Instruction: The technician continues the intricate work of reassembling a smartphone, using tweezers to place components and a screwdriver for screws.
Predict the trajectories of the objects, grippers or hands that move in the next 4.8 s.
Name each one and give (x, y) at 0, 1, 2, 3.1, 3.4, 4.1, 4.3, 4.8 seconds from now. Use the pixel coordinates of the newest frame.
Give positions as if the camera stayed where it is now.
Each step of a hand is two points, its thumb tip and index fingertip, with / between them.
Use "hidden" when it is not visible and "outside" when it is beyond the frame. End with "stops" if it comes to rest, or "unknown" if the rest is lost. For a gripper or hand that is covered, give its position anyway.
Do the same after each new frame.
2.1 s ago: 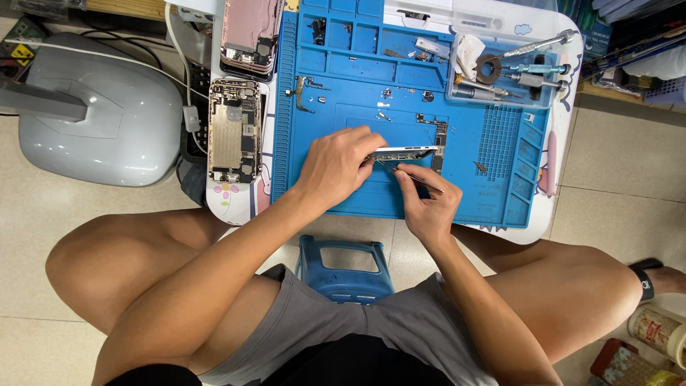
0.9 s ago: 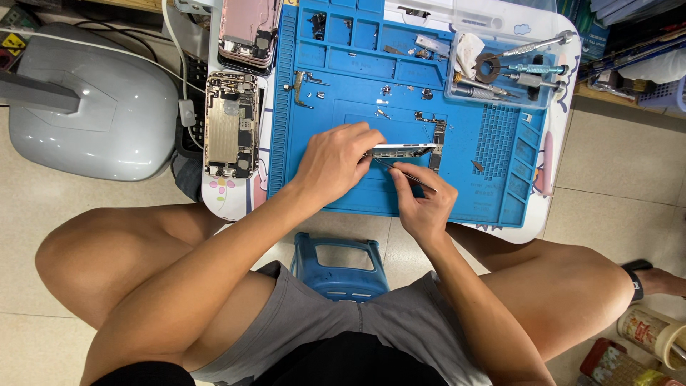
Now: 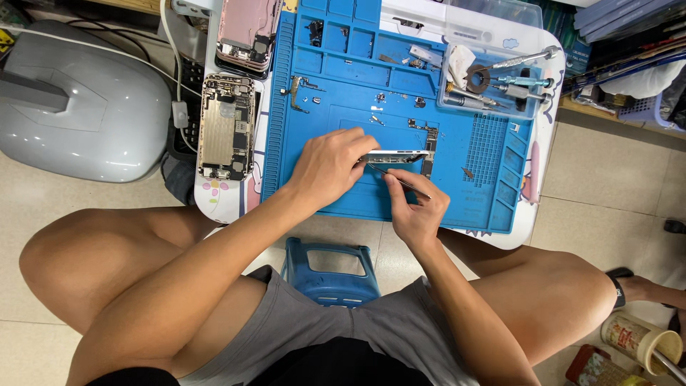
curved metal tweezers: (403, 183) (407, 192) (418, 188) (403, 191) (394, 191) stops
right hand: (390, 173)/(388, 169) (401, 182)/(398, 179) (409, 177)/(407, 174) (395, 181)/(393, 176) (385, 184)/(382, 179) stops

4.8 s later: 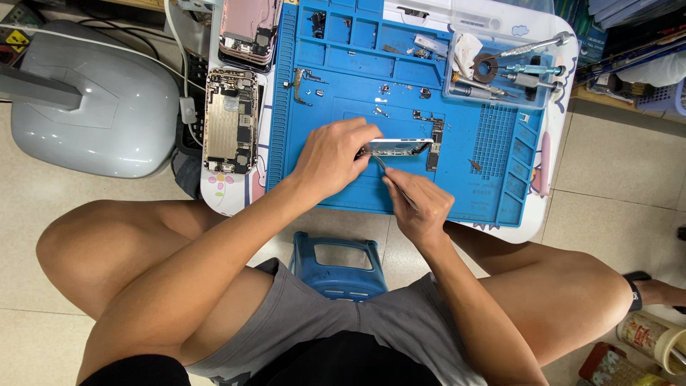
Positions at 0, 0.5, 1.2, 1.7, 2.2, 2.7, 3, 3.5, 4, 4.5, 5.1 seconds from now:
silver phone housing: (396, 147) (395, 147) (395, 147) (394, 147) (393, 146) (394, 147) (393, 147) (395, 147) (395, 149) (393, 149) (381, 148)
curved metal tweezers: (398, 183) (397, 182) (399, 183) (511, 160) (517, 167) stops
light blue precision screwdriver: (533, 70) (533, 70) (533, 70) (533, 70) (533, 70) (533, 70) (533, 70) (550, 49) (548, 45) (549, 81) (411, 142)
right hand: (386, 176)/(384, 171) (387, 175)/(384, 170) (387, 174)/(386, 170) (519, 159)/(504, 146) (517, 172)/(520, 161) (590, 65)/(586, 58) (560, 78)/(563, 61) (567, 48)/(572, 25) (557, 54)/(563, 30) (572, 61)/(559, 77) (395, 136)/(399, 141)

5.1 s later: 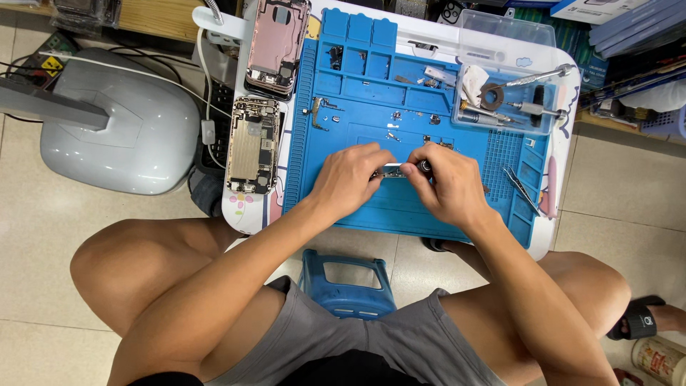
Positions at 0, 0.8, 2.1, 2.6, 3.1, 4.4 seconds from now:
light blue precision screwdriver: (422, 167) (415, 170) (413, 171) (412, 171) (412, 172) (482, 167)
right hand: (407, 161)/(411, 166) (400, 166)/(407, 171) (398, 166)/(405, 171) (399, 167)/(405, 173) (398, 167)/(405, 172) (485, 152)/(495, 159)

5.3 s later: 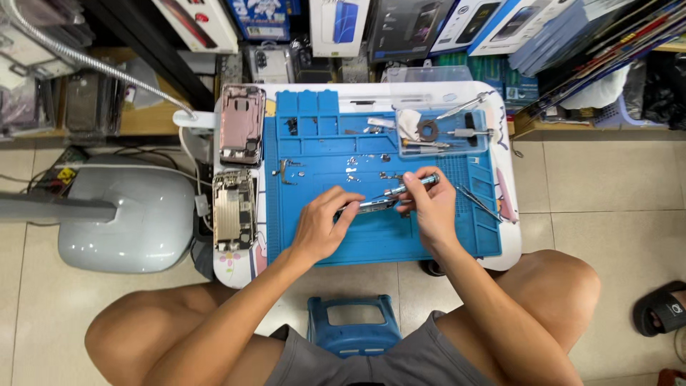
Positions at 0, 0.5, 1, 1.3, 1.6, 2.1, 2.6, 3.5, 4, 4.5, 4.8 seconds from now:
silver phone housing: (371, 206) (370, 208) (370, 208) (370, 208) (369, 207) (369, 207) (366, 208) (364, 208) (354, 209) stops
light blue precision screwdriver: (407, 188) (400, 189) (402, 189) (403, 189) (403, 189) (402, 190) (402, 185) (380, 205) (370, 206) (363, 204) (363, 204)
left hand: (357, 200)/(364, 202) (367, 206)/(366, 201) (365, 201)/(366, 201) (363, 201)/(367, 200) (365, 202)/(368, 199) (364, 203)/(366, 195) (348, 217)/(356, 202) (341, 216)/(350, 206) stops
right hand: (407, 175)/(413, 180) (401, 178)/(407, 183) (402, 178)/(406, 183) (404, 177)/(409, 182) (403, 178)/(408, 183) (403, 178)/(408, 183) (417, 172)/(411, 180) (375, 195)/(380, 204) (353, 202)/(364, 208) stops

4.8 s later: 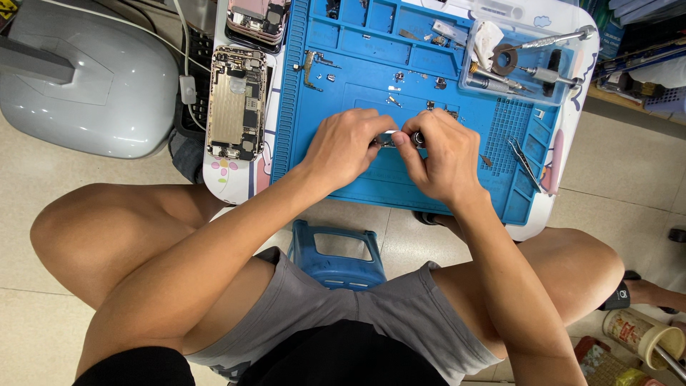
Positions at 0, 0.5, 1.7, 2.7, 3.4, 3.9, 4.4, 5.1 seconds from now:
light blue precision screwdriver: (414, 138) (415, 139) (401, 136) (398, 131) (396, 130) (399, 128) (398, 120) (398, 114)
left hand: (375, 144)/(391, 133) (374, 143)/(391, 133) (375, 139)/(381, 137) (371, 133)/(371, 138) stops
right hand: (399, 130)/(407, 139) (399, 129)/(406, 139) (399, 131)/(398, 132) (392, 126)/(392, 126) (389, 127)/(394, 126) (390, 127)/(395, 125) (394, 117)/(393, 116) (394, 112)/(392, 112)

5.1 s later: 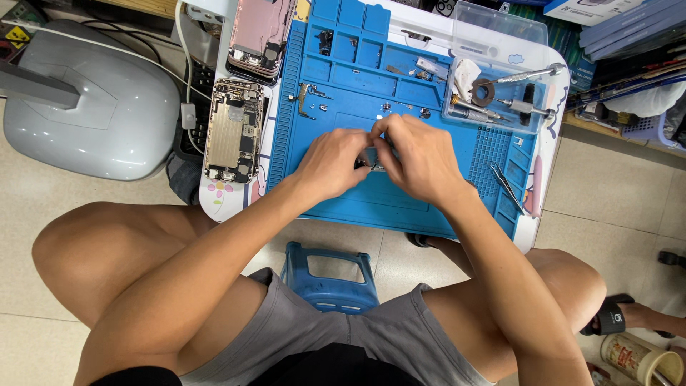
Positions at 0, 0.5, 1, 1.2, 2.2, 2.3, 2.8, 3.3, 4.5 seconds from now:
light blue precision screwdriver: (384, 140) (389, 139) (384, 148) (386, 145) hidden hidden hidden hidden (398, 158)
left hand: (363, 160)/(358, 162) (365, 164)/(365, 156) (366, 165)/(366, 156) (364, 163)/(363, 158) (362, 162)/(365, 160) (363, 160)/(360, 163) (369, 162)/(365, 170) (372, 162)/(370, 167) (361, 165)/(376, 155)
right hand: (381, 138)/(379, 139) (380, 133)/(378, 130) (384, 132)/(380, 135) (378, 134)/(381, 135) (383, 140)/(383, 140) (380, 141)/(385, 139) (375, 142)/(389, 147) (384, 147)/(392, 153) (390, 153)/(391, 142)

